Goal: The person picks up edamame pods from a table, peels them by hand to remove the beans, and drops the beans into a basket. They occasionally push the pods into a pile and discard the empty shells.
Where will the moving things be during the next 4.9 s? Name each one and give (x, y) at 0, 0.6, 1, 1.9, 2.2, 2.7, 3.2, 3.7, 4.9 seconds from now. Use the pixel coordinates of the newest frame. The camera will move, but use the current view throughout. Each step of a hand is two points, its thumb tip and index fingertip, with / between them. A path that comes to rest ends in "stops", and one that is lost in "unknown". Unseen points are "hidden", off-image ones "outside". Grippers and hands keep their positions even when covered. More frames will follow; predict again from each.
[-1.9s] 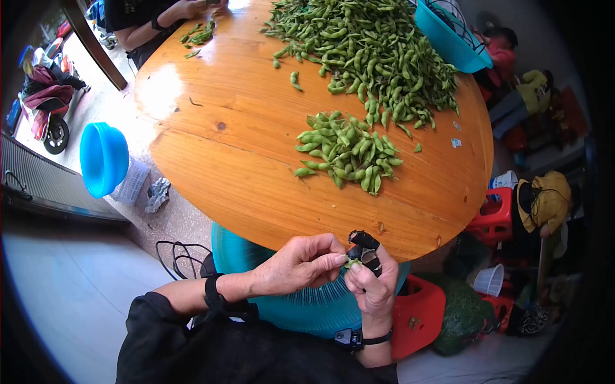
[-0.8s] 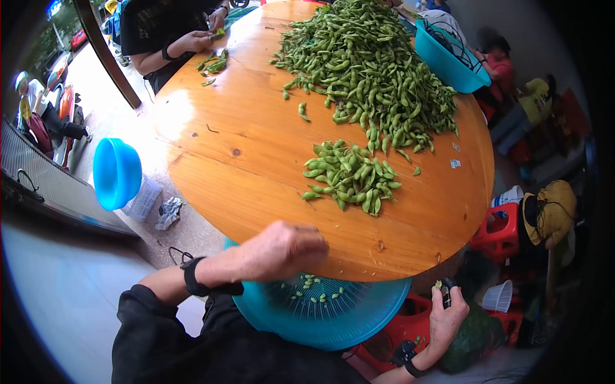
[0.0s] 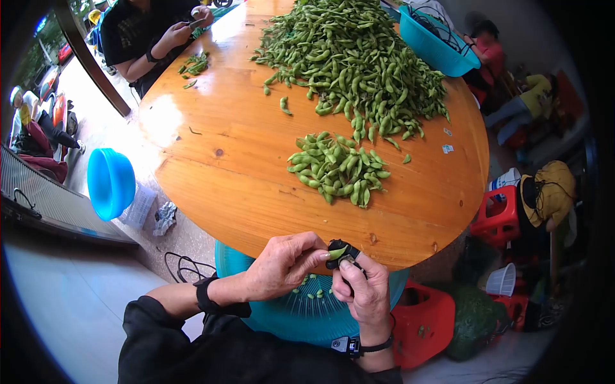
green edamame pod: (337, 253) (337, 266) (330, 270) hidden hidden hidden hidden hidden hidden
small pile of edamame pods: (339, 168) (339, 168) (339, 168) (339, 168) (339, 168) (342, 168) (349, 194) (344, 193) (344, 193)
green edamame pod: hidden hidden hidden hidden hidden hidden hidden (319, 226) (335, 269)
left hand: (328, 257)/(321, 256) (324, 257)/(323, 273) (325, 279)/(330, 266) (327, 287)/(340, 234) (193, 152)/(178, 130) (305, 177)/(320, 141) (315, 232)/(330, 193) (312, 243)/(320, 232) (326, 271)/(324, 253)
right hand: (344, 263)/(329, 253) (344, 272)/(333, 264) (335, 280)/(336, 277) (452, 287)/(454, 292) (451, 282)/(452, 282) (425, 267)/(425, 253) (406, 274)/(405, 261) (363, 275)/(358, 262) (345, 272)/(331, 268)

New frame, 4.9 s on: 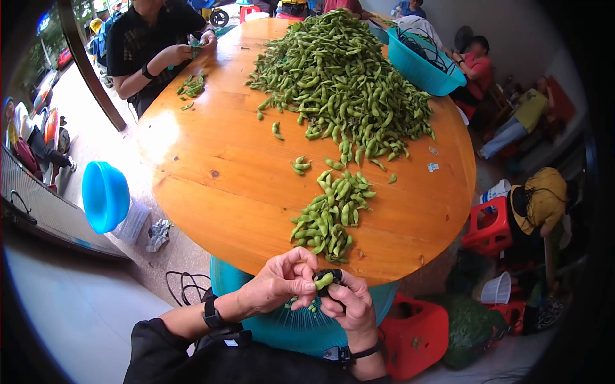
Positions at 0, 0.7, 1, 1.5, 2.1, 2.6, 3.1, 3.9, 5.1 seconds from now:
green edamame pod: (324, 281) (320, 266) (314, 263) (325, 268) (335, 280) (386, 289) hidden hidden hidden
green edamame pod: hidden hidden hidden hidden hidden hidden (311, 235) (328, 271) (321, 290)
left hand: (315, 283)/(313, 267) (319, 271)/(332, 261) (312, 264)/(330, 260) (313, 275)/(335, 255) (325, 284)/(334, 283) (312, 316)/(327, 310) (309, 257)/(313, 245) (319, 281)/(315, 274) (314, 298)/(325, 275)
right hand: (333, 284)/(320, 281) (325, 275)/(328, 275) (319, 279)/(324, 276) (333, 276)/(329, 273) (346, 286)/(346, 274) (401, 290)/(394, 282) (388, 293)/(383, 282) (331, 284)/(324, 279) (322, 298)/(323, 291)

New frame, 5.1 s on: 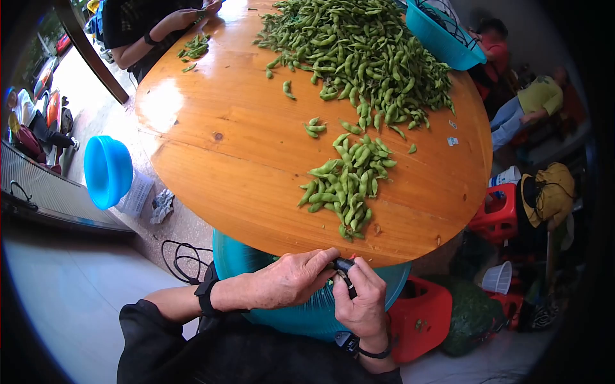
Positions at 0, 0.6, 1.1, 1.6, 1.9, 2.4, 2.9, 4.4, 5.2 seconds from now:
green edamame pod: (335, 270) (373, 275) hidden hidden hidden hidden hidden hidden hidden
green edamame pod: hidden hidden (347, 224) (341, 243) (342, 246) (337, 252) (338, 255) hidden hidden
green edamame pod: hidden hidden hidden hidden hidden hidden hidden (342, 241) (332, 270)
left hand: (326, 278)/(340, 253) (321, 293)/(346, 280) (334, 234)/(342, 224) (328, 250)/(326, 244) (330, 251)/(327, 246) (334, 259)/(338, 241) (330, 256)/(340, 241) (337, 245)/(335, 245) (335, 266)/(321, 270)
right hand: (336, 278)/(337, 271) (380, 284)/(380, 279) (405, 288)/(402, 278) (344, 257)/(334, 243) (343, 254)/(336, 241) (346, 258)/(336, 254) (337, 261)/(340, 256) (348, 254)/(343, 240) (338, 271)/(338, 262)

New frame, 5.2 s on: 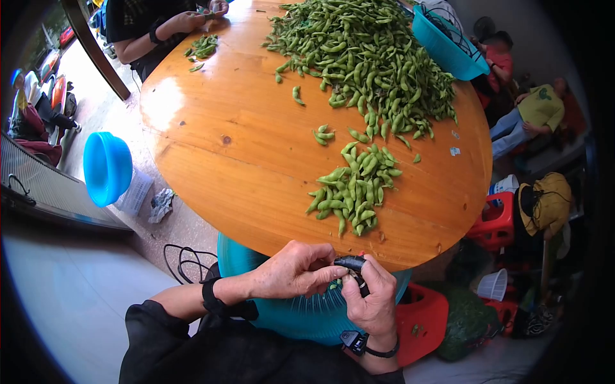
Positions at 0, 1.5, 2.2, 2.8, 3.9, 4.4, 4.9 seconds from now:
green edamame pod: hidden (348, 260) (343, 279) (348, 268) hidden hidden hidden
left hand: (344, 272)/(328, 276) (341, 266)/(338, 266) (345, 290)/(331, 276) (336, 277)/(348, 267) (342, 288)/(336, 286) (331, 279)/(339, 262) (320, 230)/(319, 218)
right hand: (345, 277)/(345, 268) (353, 273)/(347, 259) (350, 282)/(344, 277) (357, 276)/(360, 269) (355, 280)/(345, 272) (343, 279)/(344, 275) (434, 306)/(437, 301)

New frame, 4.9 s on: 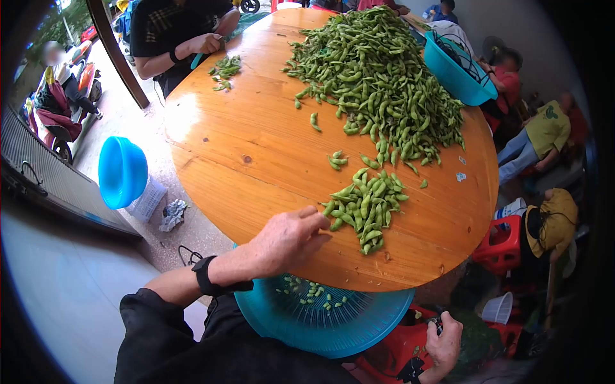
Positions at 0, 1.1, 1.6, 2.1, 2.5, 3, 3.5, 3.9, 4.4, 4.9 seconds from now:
green edamame pod: (328, 208) (351, 273) (355, 290) (347, 287) (350, 292) (348, 290) (350, 296) (350, 296) (348, 303) (351, 292)
left hand: (330, 246)/(330, 236) (344, 281)/(338, 276) (351, 297)/(357, 276) (346, 297)/(353, 278) (345, 295)/(356, 277) (348, 295)/(355, 292) (347, 297)/(349, 296) (346, 298)/(345, 297) (342, 306)/(344, 308) (347, 292)/(348, 291)
right hand: (435, 323)/(438, 319) (355, 284)/(346, 275) (363, 294)/(351, 290) (353, 299)/(354, 294) (357, 295)/(357, 290) (365, 299)/(364, 283) (359, 307)/(359, 293) (358, 305)/(356, 291) (359, 306)/(351, 297) (358, 295)/(355, 289)

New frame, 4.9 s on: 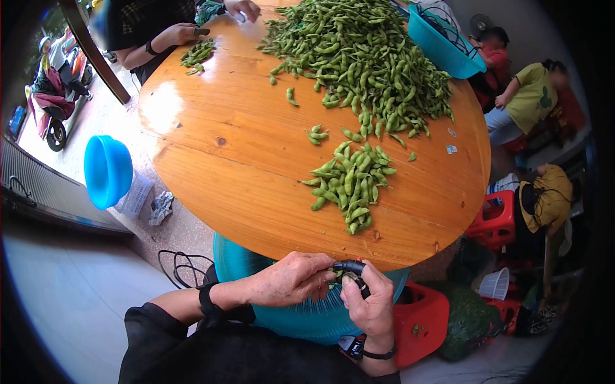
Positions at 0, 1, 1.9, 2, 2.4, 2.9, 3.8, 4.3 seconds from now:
green edamame pod: (339, 276) (394, 269) hidden hidden hidden hidden hidden hidden
green edamame pod: hidden hidden (285, 146) (285, 144) (341, 253) (341, 259) (334, 257) (344, 220)
left hand: (333, 276)/(335, 275) (332, 303)/(346, 291) (271, 166)/(275, 157) (265, 157)/(273, 148) (327, 265)/(330, 258) (327, 273)/(329, 261) (337, 254)/(324, 260) (337, 215)/(360, 215)
right hand: (346, 279)/(343, 273) (408, 276)/(404, 265) (448, 278)/(452, 265) (450, 270)/(452, 264) (348, 271)/(335, 258) (345, 269)/(336, 263) (346, 264)/(341, 268) (348, 234)/(353, 231)

